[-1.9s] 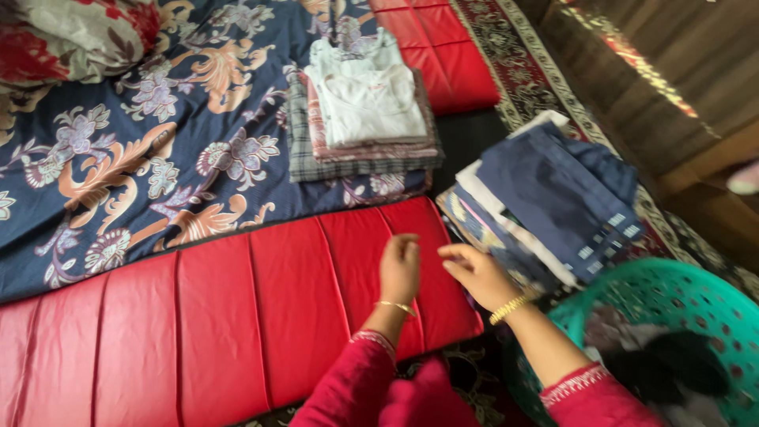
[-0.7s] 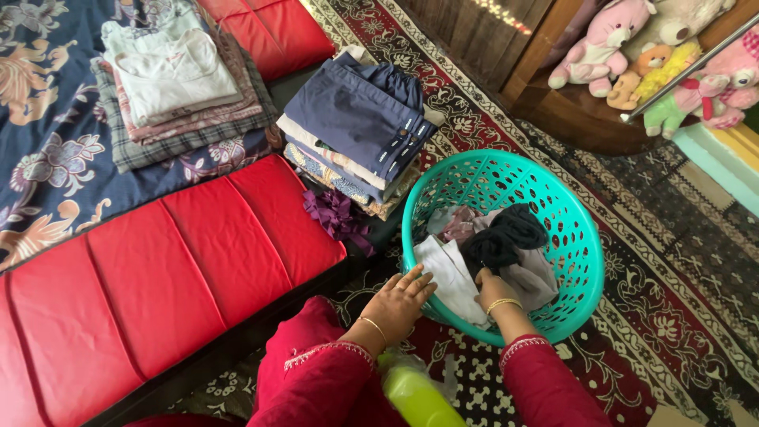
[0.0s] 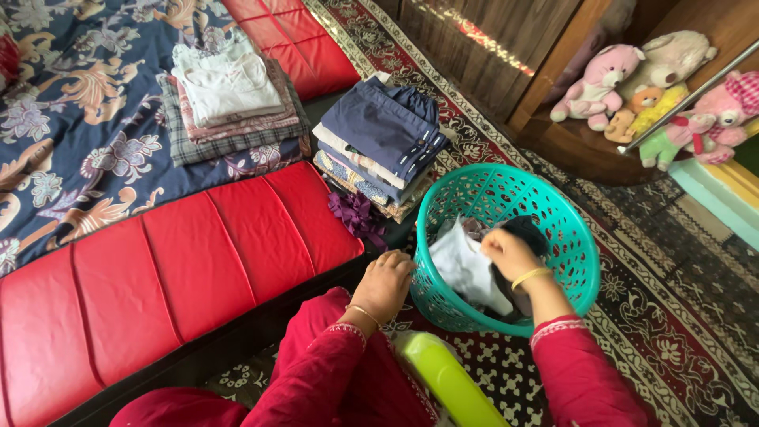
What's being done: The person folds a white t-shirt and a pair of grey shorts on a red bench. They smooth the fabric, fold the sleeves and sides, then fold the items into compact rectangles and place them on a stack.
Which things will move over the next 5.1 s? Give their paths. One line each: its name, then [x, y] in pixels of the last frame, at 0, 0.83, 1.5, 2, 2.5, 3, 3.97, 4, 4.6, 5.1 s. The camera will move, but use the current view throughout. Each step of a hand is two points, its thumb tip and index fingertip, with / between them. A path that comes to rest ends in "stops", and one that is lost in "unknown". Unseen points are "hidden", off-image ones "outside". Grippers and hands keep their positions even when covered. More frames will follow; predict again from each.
white t-shirt: [465, 268] [319, 305] [226, 231] [18, 198] [204, 271] stops
left hand: [410, 278]/[415, 265] [274, 259]/[249, 213] [128, 263]/[131, 250] outside [108, 328]/[97, 326] [83, 327]/[103, 342] [88, 319]/[88, 327] [85, 317]/[87, 323] [91, 330]/[81, 336] [86, 315]/[78, 321]
right hand: [481, 249]/[483, 249] [310, 155]/[310, 141] [314, 79]/[324, 67] [212, 208]/[218, 207] [291, 246]/[295, 233] [304, 237]/[316, 222] [300, 238]/[311, 226] [300, 239]/[310, 227] stops

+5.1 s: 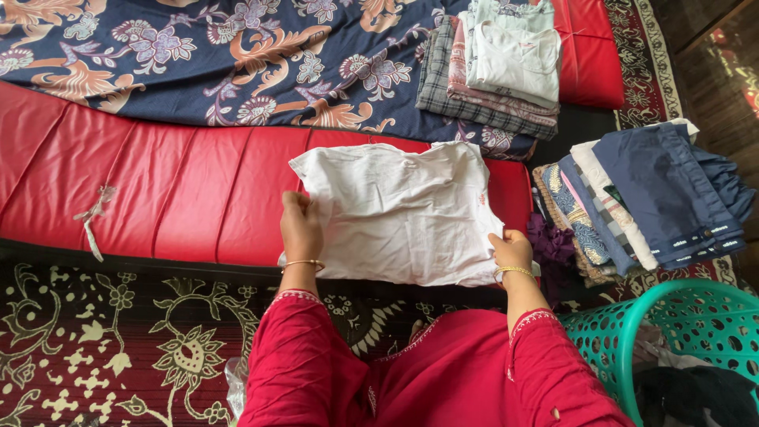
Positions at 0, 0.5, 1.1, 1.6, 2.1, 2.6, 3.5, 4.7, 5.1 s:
white t-shirt: [401, 216] [401, 219] [401, 213] [362, 155] [367, 172] [382, 162] [407, 171] [420, 180] [433, 193]
left hand: [314, 202]/[306, 202] [319, 207]/[294, 213] [297, 210]/[303, 201] [366, 224]/[343, 181] [379, 235]/[388, 212] [413, 193]/[410, 196] [362, 167]/[368, 161] [384, 169]/[388, 160] [412, 211]/[406, 193]
right hand: [488, 235]/[496, 234] [502, 229]/[509, 229] [514, 175]/[522, 170] [411, 164]/[414, 158] [381, 262]/[375, 275] [437, 187]/[438, 179] [502, 164]/[508, 160] [468, 169]/[463, 164] [486, 157]/[482, 162]

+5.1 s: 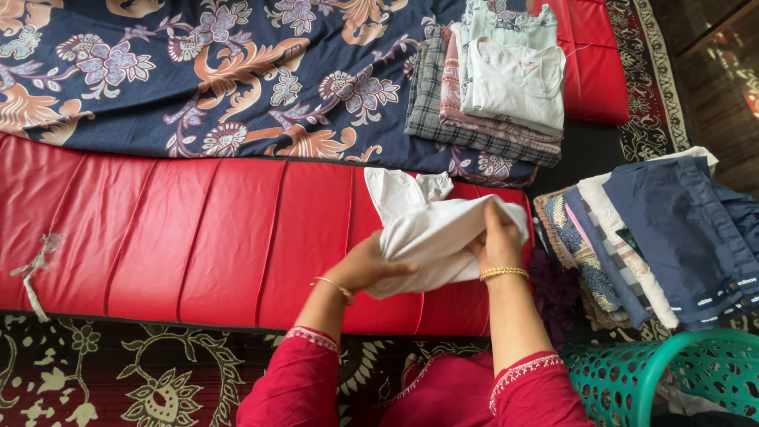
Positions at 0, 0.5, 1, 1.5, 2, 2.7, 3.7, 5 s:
white t-shirt: [433, 235] [402, 231] [462, 239] [460, 243] [492, 265] [400, 252] [389, 225] [438, 257]
left hand: [409, 259]/[402, 234] [385, 218]/[394, 209] [441, 284]/[455, 236] [447, 272]/[428, 234] [472, 337]/[471, 313] [365, 209]/[367, 203] [383, 224]/[385, 207] [466, 314]/[474, 303]
right hand: [492, 196]/[487, 198] [421, 253]/[406, 238] [468, 208]/[458, 193] [462, 204]/[450, 190] [497, 185]/[483, 175] [431, 215]/[417, 215] [397, 250]/[384, 262] [428, 232]/[416, 244]

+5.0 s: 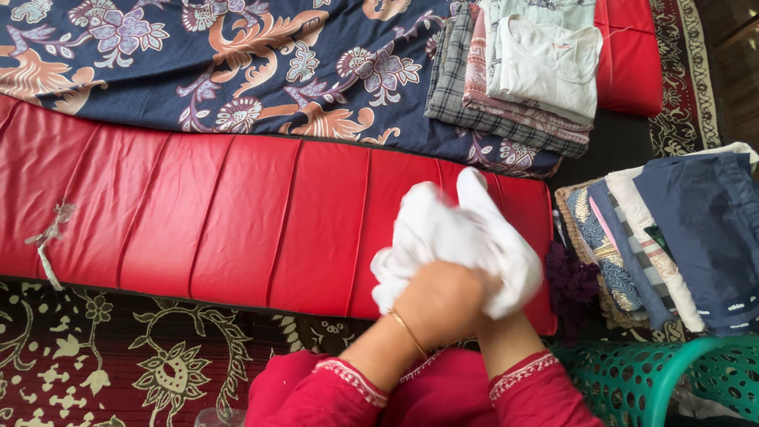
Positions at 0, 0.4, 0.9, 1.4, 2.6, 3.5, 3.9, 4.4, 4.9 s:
white t-shirt: [457, 243] [500, 241] [521, 265] [362, 187] [350, 193] [488, 329] outside outside [736, 378]
left hand: [484, 303]/[493, 292] [486, 313]/[491, 292] [498, 348]/[510, 329] [262, 174]/[272, 156] [315, 196]/[319, 189] [272, 168]/[273, 109] [297, 214]/[292, 201] [489, 335]/[474, 318] [467, 300]/[466, 297]
right hand: [447, 218]/[434, 230] [494, 193]/[480, 193] [496, 192]/[489, 182] [445, 232]/[444, 201] [468, 191]/[465, 185] outside outside unknown

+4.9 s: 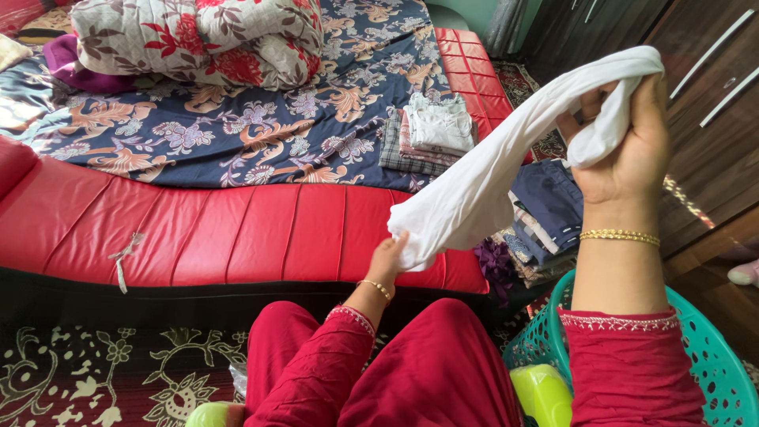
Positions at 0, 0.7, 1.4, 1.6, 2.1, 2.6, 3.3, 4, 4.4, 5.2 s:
white t-shirt: [486, 178] [449, 205] [390, 181] [397, 186] [419, 172] [373, 184] [358, 175] [346, 221] [345, 209] [345, 209]
left hand: [405, 232]/[409, 241] [326, 158]/[327, 132] [244, 76]/[256, 79] [265, 119]/[276, 101] [241, 115]/[250, 100] [250, 78]/[254, 77] [244, 173]/[248, 165] [271, 238]/[270, 246] [272, 242]/[268, 228] [269, 182]/[268, 178]
right hand: [663, 78]/[632, 78] [612, 108]/[626, 91] [597, 118]/[593, 117] [620, 107]/[617, 108] [686, 71]/[695, 74] [576, 78]/[576, 72] [491, 207]/[485, 207] [440, 239]/[438, 236] [401, 236]/[406, 212] [420, 185]/[426, 184]

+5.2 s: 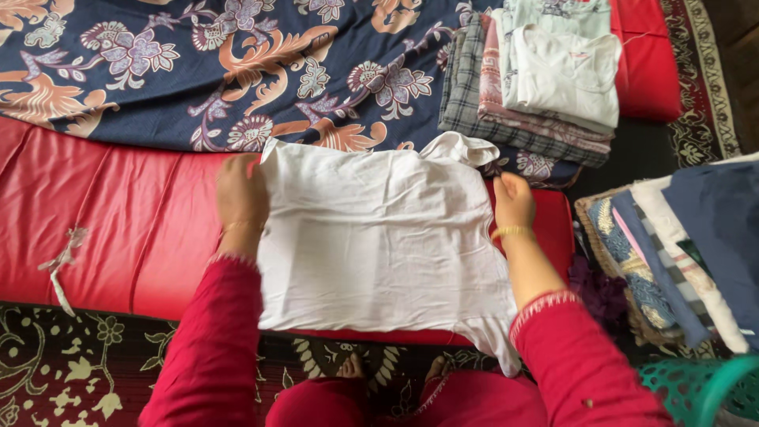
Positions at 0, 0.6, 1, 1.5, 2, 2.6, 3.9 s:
white t-shirt: [379, 237] [371, 231] [372, 265] [370, 218] [375, 215] [376, 229] [376, 232]
left hand: [255, 166]/[254, 155] [257, 161]/[258, 164] [229, 215]/[225, 187] [230, 104]/[216, 82] [286, 194]/[264, 171] [246, 270]/[231, 272] [208, 253]/[223, 238]
right hand: [496, 177]/[504, 172] [550, 170]/[544, 162] [628, 209]/[622, 205] [576, 56]/[581, 43] [496, 113]/[512, 80] [495, 295]/[510, 288] [488, 306]/[503, 299]

